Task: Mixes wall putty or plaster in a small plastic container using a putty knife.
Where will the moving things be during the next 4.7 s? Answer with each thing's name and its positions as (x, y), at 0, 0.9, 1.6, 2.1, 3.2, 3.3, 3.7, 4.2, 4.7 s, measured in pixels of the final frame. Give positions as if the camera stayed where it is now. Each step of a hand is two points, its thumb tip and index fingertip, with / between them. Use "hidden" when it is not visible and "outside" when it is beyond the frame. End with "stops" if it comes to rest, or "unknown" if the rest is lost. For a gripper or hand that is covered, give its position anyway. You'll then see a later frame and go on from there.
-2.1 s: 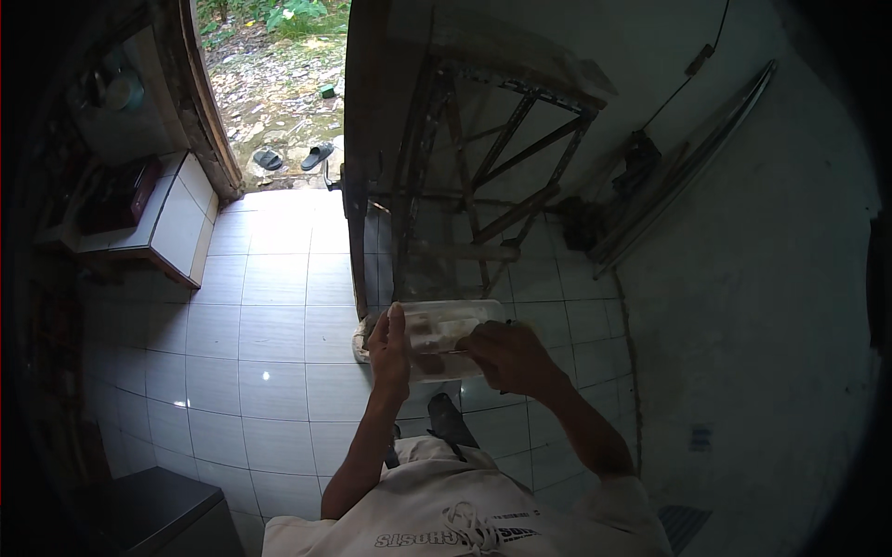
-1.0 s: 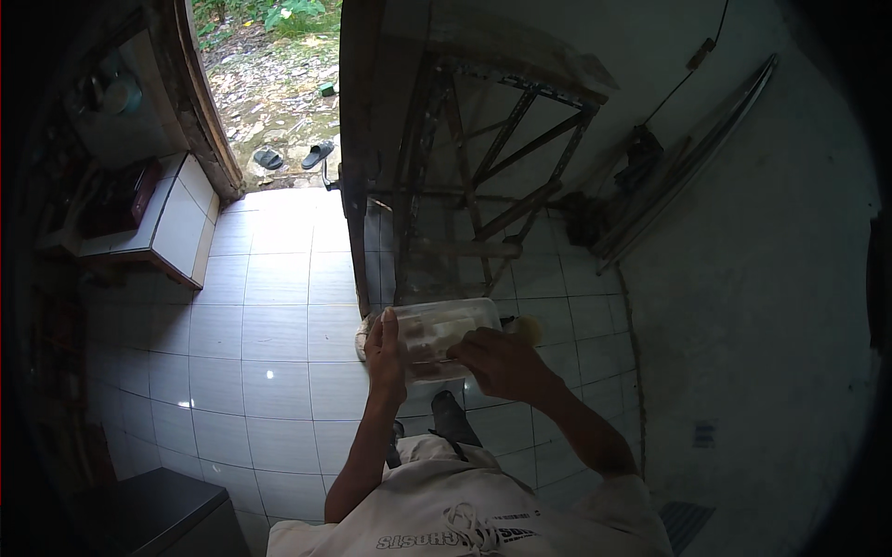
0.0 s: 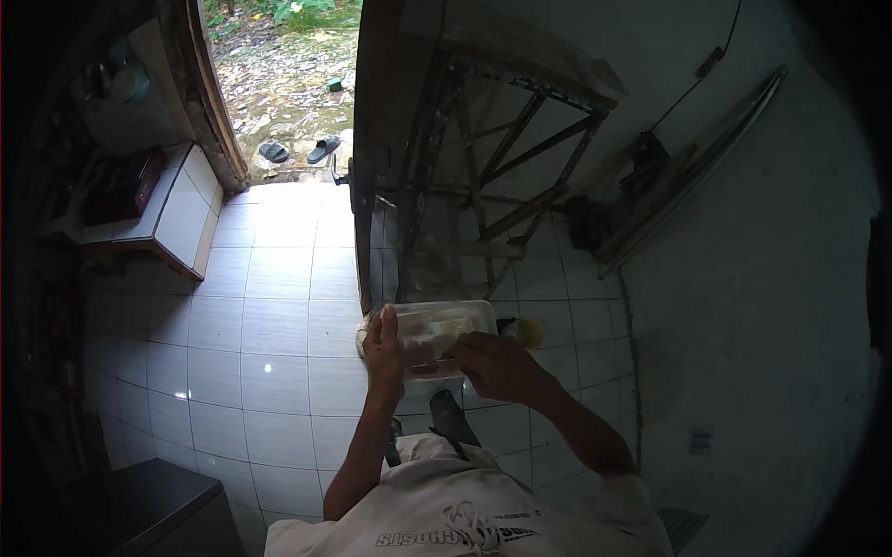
clear plastic container of putty: (442, 338) (412, 342) (340, 381) (351, 382) (350, 384) (350, 385) (353, 382) (352, 381) (346, 373)
red plastic putty scraper: (433, 366) (388, 308) (322, 375) (334, 381) (335, 381) (335, 381) (337, 379) (336, 377) (332, 368)
left hand: (384, 310)/(399, 312) (373, 322)/(376, 315) (324, 387)/(318, 387) (335, 392)/(330, 393) unknown
right hand: (460, 366)/(454, 356) (405, 313)/(389, 285) (390, 334)/(391, 327) (383, 322)/(390, 315) (392, 342)/(388, 336) (391, 342)/(388, 336) (384, 342)/(378, 338) (383, 341)/(372, 336) (393, 341)/(379, 330)

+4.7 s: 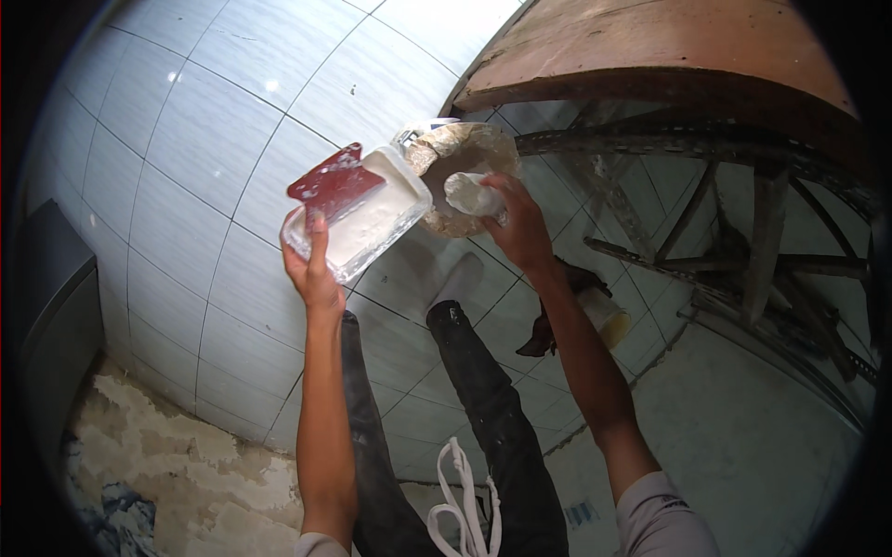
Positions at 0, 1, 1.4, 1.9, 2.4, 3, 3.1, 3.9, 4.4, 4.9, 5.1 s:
clear plastic container of putty: (358, 214) (372, 216) (374, 213) (377, 214) (385, 208) (364, 198) (367, 195) hidden hidden hidden hidden
red plastic putty scraper: (336, 185) (354, 182) (354, 178) (359, 179) (369, 176) (336, 162) (342, 158) hidden hidden hidden hidden
small clear plastic cup: (472, 196) (414, 260) (418, 260) (422, 260) (397, 276) (475, 188) (463, 183) hidden hidden hidden hidden
left hand: (320, 220)/(304, 207) (327, 219)/(310, 200) (329, 216)/(309, 198) (333, 217)/(313, 199) (339, 212)/(321, 193) (317, 201)/(301, 185) (319, 198)/(304, 181) unknown
right hand: (487, 218)/(482, 183) (425, 298)/(416, 226) (432, 291)/(437, 216) (429, 291)/(446, 216) (405, 317)/(407, 237) (479, 212)/(495, 173) (471, 205)/(480, 167) unknown

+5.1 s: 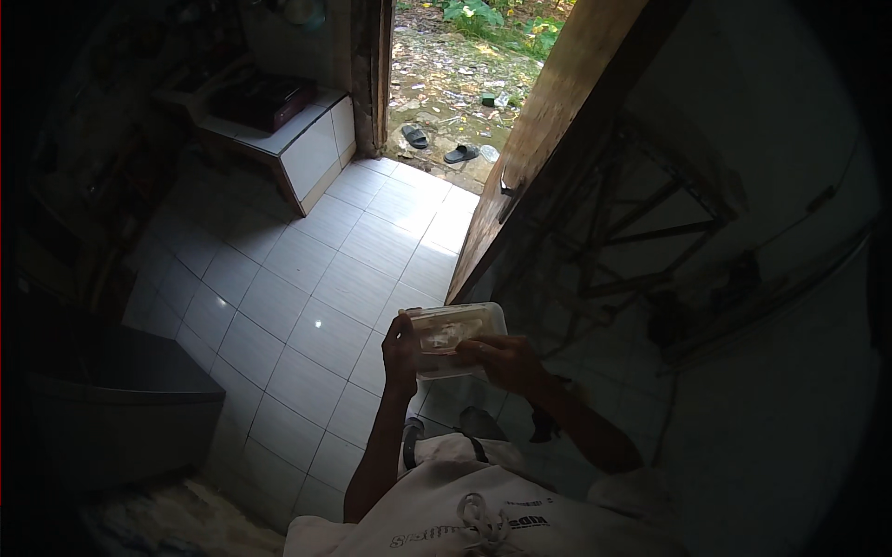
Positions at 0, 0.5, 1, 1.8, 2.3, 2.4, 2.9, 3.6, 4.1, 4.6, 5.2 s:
clear plastic container of putty: (457, 340) (445, 339) (448, 335) (456, 329) (455, 329) (458, 330) (456, 331) (457, 320) (470, 325) (471, 317) (477, 318)
red plastic putty scraper: (443, 351) (433, 362) (436, 345) (450, 343) (445, 350) (446, 346) (443, 353) (454, 341) (462, 338) (467, 338) (462, 324)
left hand: (401, 313)/(419, 313) (388, 313)/(407, 315) (391, 306)/(412, 312) (401, 301)/(419, 303) (397, 298)/(417, 306) (400, 299)/(419, 307) (401, 300)/(418, 307) (397, 295)/(417, 299) (414, 293)/(431, 298) (411, 290)/(430, 296) (420, 290)/(436, 293)
right hand: (477, 359)/(462, 348) (467, 359)/(449, 348) (465, 343)/(453, 332) (479, 344)/(467, 335) (478, 350)/(463, 343) (479, 346)/(465, 338) (473, 358)/(456, 350) (486, 350)/(470, 343) (490, 342)/(480, 332) (502, 341)/(488, 334) (492, 333)/(478, 324)

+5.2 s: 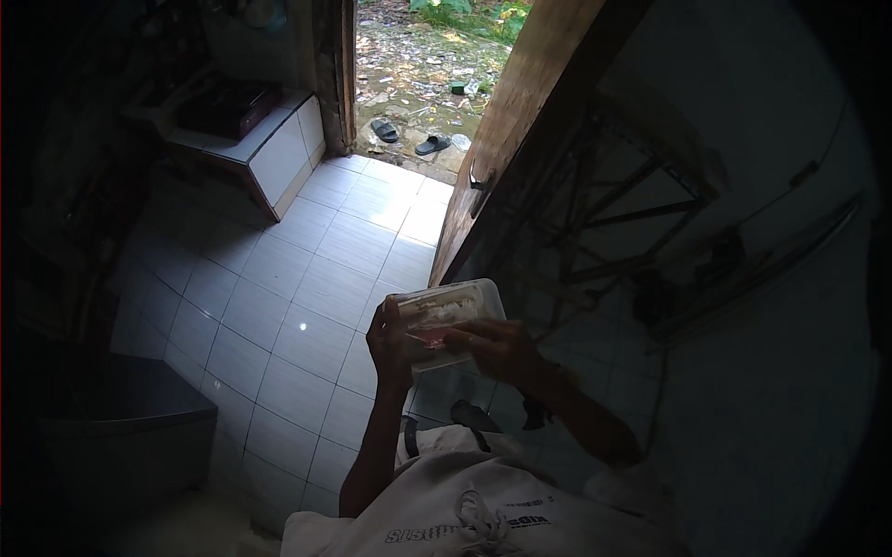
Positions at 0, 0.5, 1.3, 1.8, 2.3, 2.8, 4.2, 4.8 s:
clear plastic container of putty: (452, 324) (457, 326) (463, 320) (470, 318) (483, 311) (487, 306) (495, 314) (495, 315)
red plastic putty scraper: (433, 336) (446, 323) (451, 347) (469, 337) (482, 317) (484, 318) (480, 333) (490, 323)
left hand: (389, 301)/(407, 301) (396, 296)/(413, 301) (404, 293)/(422, 298) (412, 291)/(429, 294) (424, 289)/(443, 289) (429, 283)/(446, 286) (443, 282)/(456, 290) (442, 280)/(455, 287)
right hand: (467, 342)/(451, 336) (478, 337)/(465, 326) (474, 358)/(464, 348) (495, 346)/(483, 335) (507, 334)/(496, 316) (516, 325)/(504, 313) (508, 342)/(497, 334) (515, 330)/(508, 316)

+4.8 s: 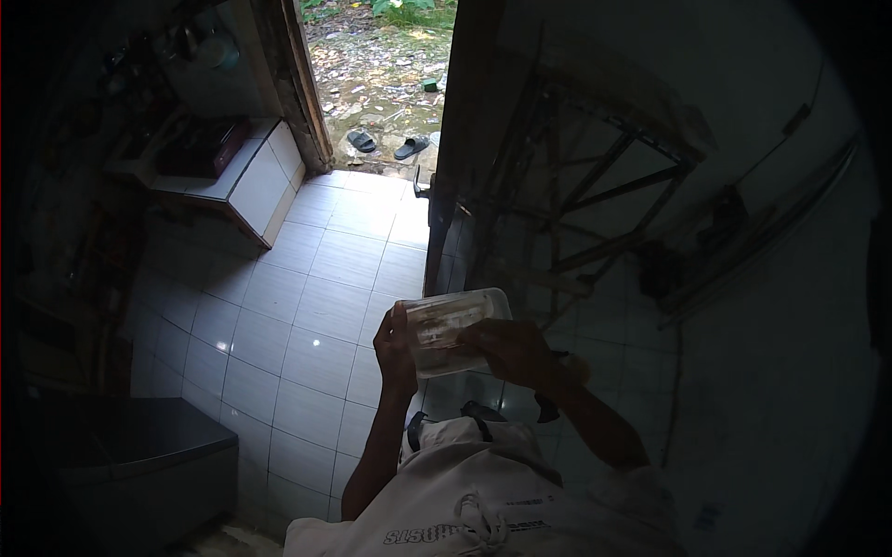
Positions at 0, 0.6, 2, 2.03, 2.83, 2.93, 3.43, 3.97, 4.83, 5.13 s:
clear plastic container of putty: (457, 333) (450, 333) (470, 333) (470, 333) (505, 330) (516, 331) (583, 309) (594, 306) (583, 288) (593, 291)
red plastic putty scraper: (446, 345) (433, 365) (465, 348) (466, 346) (502, 345) (517, 341) (592, 324) (612, 314) (600, 294) (611, 295)
left hand: (393, 305)/(413, 308) (389, 306)/(409, 309) (407, 305)/(427, 307) (408, 305)/(429, 308) (459, 296)/(469, 301) (475, 295)/(483, 298) (554, 276)/(552, 281) (573, 272)/(569, 278) (559, 255)/(559, 259) (569, 253)/(569, 265)
right hand: (476, 349)/(463, 336) (467, 368)/(448, 364) (498, 352)/(484, 339) (497, 352)/(483, 340) (524, 357)/(519, 339) (535, 356)/(531, 339) (604, 336)/(602, 319) (625, 321)/(624, 303) (615, 303)/(611, 284) (623, 302)/(621, 283)

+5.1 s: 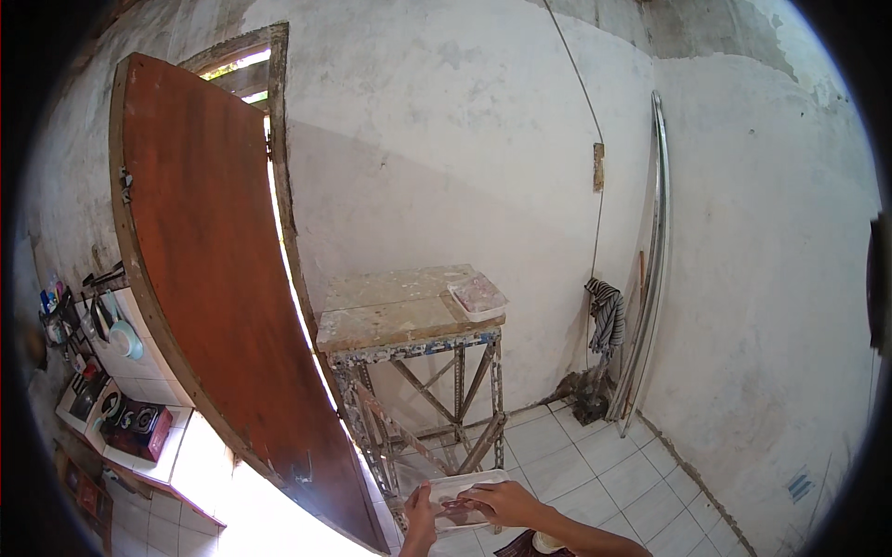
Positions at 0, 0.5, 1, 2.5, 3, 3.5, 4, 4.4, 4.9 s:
clear plastic container of putty: (467, 500) (471, 496) (475, 498) (471, 502) (451, 507) (406, 526) outside outside hidden
red plastic putty scraper: (456, 510) (466, 494) (457, 507) (461, 510) (437, 518) (394, 543) outside outside hidden
left hand: (423, 484)/(433, 490) (426, 479)/(438, 480) (427, 480)/(439, 485) (420, 483)/(425, 488) (401, 491)/(411, 494) (349, 524)/(363, 524) outside outside unknown
right hand: (475, 507)/(460, 496) (487, 498)/(472, 484) (488, 510)/(469, 502) (490, 509)/(476, 499) (471, 517)/(456, 508) (427, 526)/(408, 524) outside outside unknown

